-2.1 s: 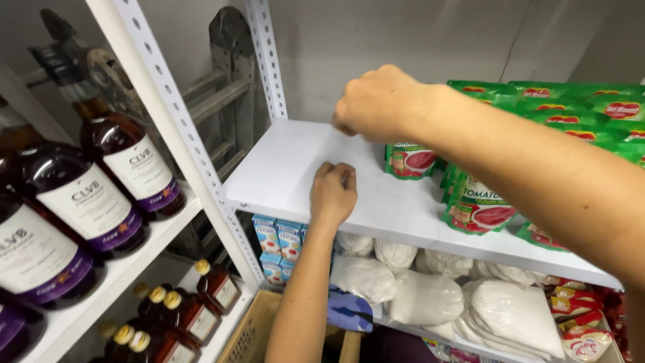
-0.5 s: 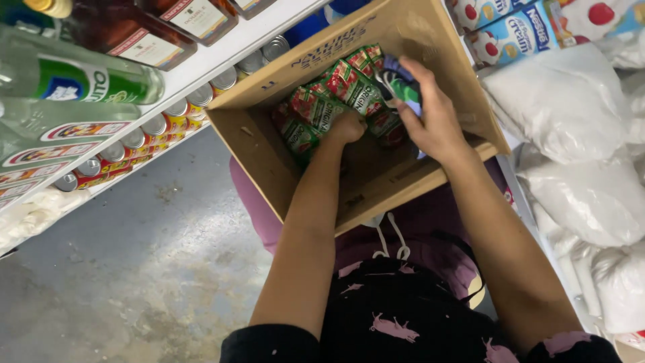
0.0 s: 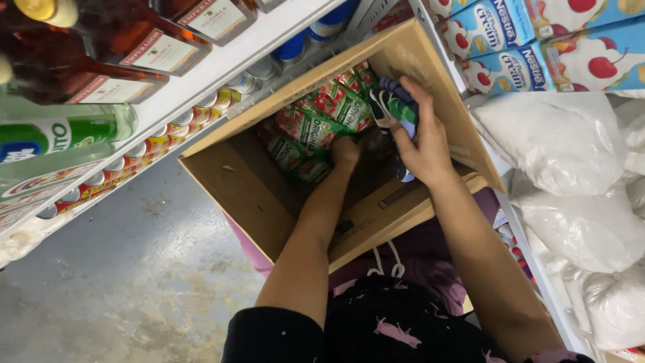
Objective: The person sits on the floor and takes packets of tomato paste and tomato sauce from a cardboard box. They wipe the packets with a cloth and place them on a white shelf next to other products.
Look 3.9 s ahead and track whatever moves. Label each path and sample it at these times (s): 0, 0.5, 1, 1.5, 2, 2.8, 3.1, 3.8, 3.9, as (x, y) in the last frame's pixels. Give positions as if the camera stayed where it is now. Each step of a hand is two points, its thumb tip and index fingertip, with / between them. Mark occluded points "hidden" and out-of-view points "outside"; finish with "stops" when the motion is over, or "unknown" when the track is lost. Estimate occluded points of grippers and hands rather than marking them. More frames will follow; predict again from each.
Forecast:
blue and green patterned cloth: (395, 111) (425, 120) (488, 186) outside outside (568, 335) hidden hidden outside
green tomato paste pouch: hidden (360, 137) (398, 174) (361, 187) (391, 172) (504, 152) (560, 201) (434, 139) (433, 152)
left hand: (365, 138)/(355, 140) (362, 134)/(360, 125) (362, 145)/(379, 141) (336, 123)/(409, 111) (389, 94)/(470, 79) (522, 176)/outside (589, 171)/outside (425, 100)/(477, 77) (412, 104)/(489, 65)
right hand: (396, 120)/(408, 80) (418, 113)/(451, 69) (465, 135)/(532, 89) (411, 263)/(441, 240) (427, 203)/(454, 157) (584, 122)/(510, 74) (609, 228)/outside (577, 77)/(620, 31) (522, 102)/(561, 67)

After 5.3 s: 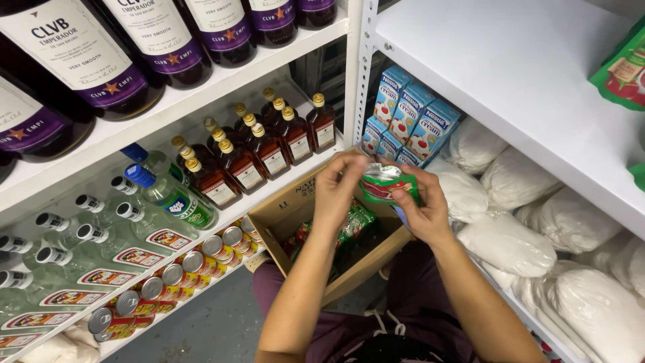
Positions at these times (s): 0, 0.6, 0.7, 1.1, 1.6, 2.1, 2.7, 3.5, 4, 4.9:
green tomato paste pouch: (388, 186) (387, 185) (389, 183) (391, 181) (387, 178) (391, 193) (423, 111) outside outside outside
left hand: (354, 160)/(362, 154) (378, 163)/(369, 167) (378, 163)/(369, 167) (382, 162)/(372, 165) (377, 154)/(366, 160) (384, 171)/(372, 165) (355, 109)/(354, 115) (545, 104)/(539, 85) (576, 118)/(565, 108) (571, 117)/(573, 106)
right hand: (397, 190)/(407, 164) (402, 186)/(403, 163) (395, 178)/(396, 163) (393, 167)/(401, 164) (403, 183)/(408, 173) (413, 162)/(414, 156) (476, 99)/(469, 101) outside (642, 32)/outside outside

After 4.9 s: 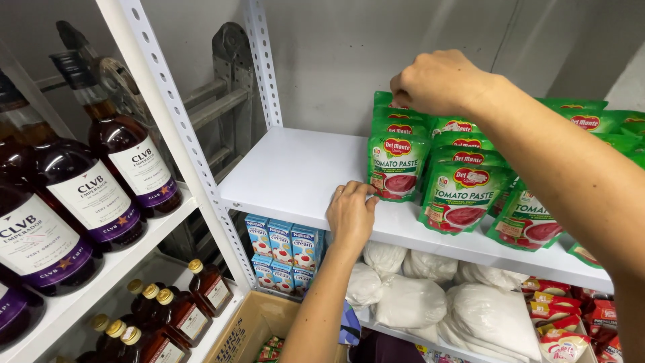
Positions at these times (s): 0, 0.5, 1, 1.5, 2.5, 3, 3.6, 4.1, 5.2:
blue and green patterned cloth: (350, 323) (350, 323) (350, 323) (350, 323) (350, 323) (319, 333) outside (315, 353) (244, 347)
green tomato paste pouch: hidden hidden hidden hidden hidden outside (276, 350) (283, 355) outside
left hand: (375, 200)/(372, 193) (353, 193)/(351, 190) (267, 319)/(262, 314) outside outside outside outside outside/(268, 335) outside/(275, 340)
right hand: (396, 104)/(402, 98) (323, 149)/(328, 141) (253, 313)/(255, 307) outside outside (309, 343)/(295, 316) outside (300, 312)/(283, 312) outside/(248, 341)

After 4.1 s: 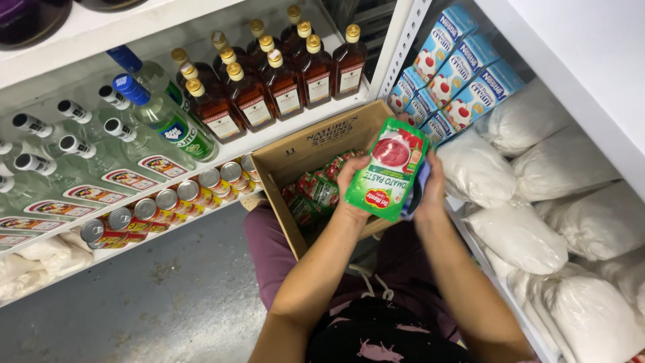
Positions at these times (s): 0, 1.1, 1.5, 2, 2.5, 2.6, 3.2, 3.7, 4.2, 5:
blue and green patterned cloth: (416, 190) (392, 138) (438, 168) (446, 190) stops
green tomato paste pouch: (388, 169) (378, 189) (383, 175) (374, 171) (417, 158) (417, 161) (427, 186) (419, 195) (407, 136) outside
left hand: (366, 157)/(390, 145) (359, 164)/(384, 154) (354, 164)/(383, 139) (348, 172)/(374, 137) (404, 173)/(408, 156) (403, 178)/(401, 157) (400, 198)/(401, 184) (399, 199)/(395, 187) (378, 71)/(384, 82) outside
right hand: (426, 149)/(408, 137) (376, 157)/(381, 134) (410, 168)/(427, 146) (414, 156)/(412, 138) (424, 168)/(427, 155) (423, 171)/(428, 159) (439, 213)/(443, 195) (437, 209)/(444, 193) (467, 104)/(468, 89) outside

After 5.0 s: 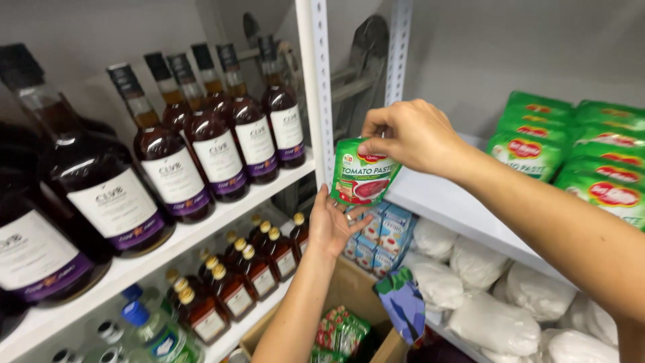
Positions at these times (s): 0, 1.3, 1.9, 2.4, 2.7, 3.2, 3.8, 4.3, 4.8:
blue and green patterned cloth: (402, 302) (402, 302) (402, 302) (402, 302) (402, 302) (402, 302) (402, 302) (389, 304) (355, 302)
green tomato paste pouch: (365, 172) (481, 187) (504, 200) (506, 198) (509, 196) (479, 223) stops
left hand: (324, 185)/(349, 183) (462, 214)/(449, 176) (479, 220)/(475, 188) (481, 218)/(476, 190) (483, 219)/(478, 190) (446, 205)/(435, 187) (351, 257)/(348, 239) (349, 333)/(344, 322) (331, 359)/(330, 357)
right hand: (361, 149)/(368, 139) (475, 161)/(477, 149) (500, 179)/(504, 168) (498, 173)/(504, 164) (490, 153)/(498, 148) (428, 176)/(430, 168) (357, 253)/(345, 243) (380, 335)/(372, 313) (362, 331)/(346, 306)

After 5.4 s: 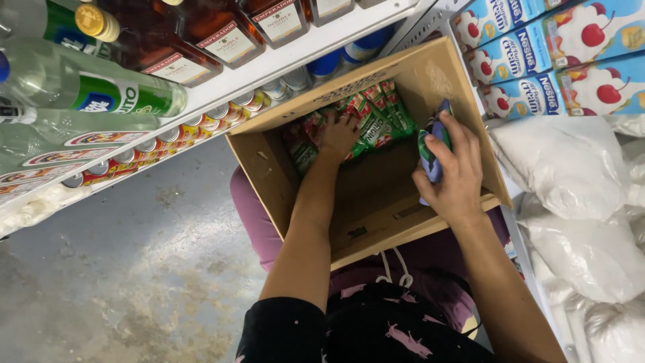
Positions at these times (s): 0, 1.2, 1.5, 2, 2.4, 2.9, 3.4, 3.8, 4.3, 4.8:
blue and green patterned cloth: (433, 149) (457, 180) (460, 209) (576, 317) (451, 229) (511, 342) hidden outside (511, 267) (517, 170)
green Original tomato sauce pouch: hidden (360, 133) (386, 152) (488, 203) (519, 193) (644, 259) (509, 328) (549, 311) (498, 250) outside
left hand: (352, 136)/(355, 128) (357, 123)/(355, 114) (381, 148)/(388, 134) (480, 211)/(495, 209) (569, 254)/(569, 247) outside outside outside unknown
right hand: (419, 166)/(428, 137) (439, 171)/(472, 137) (438, 183)/(503, 145) (567, 258)/(594, 186) (528, 173)/(508, 126) (634, 305)/(612, 206) unknown

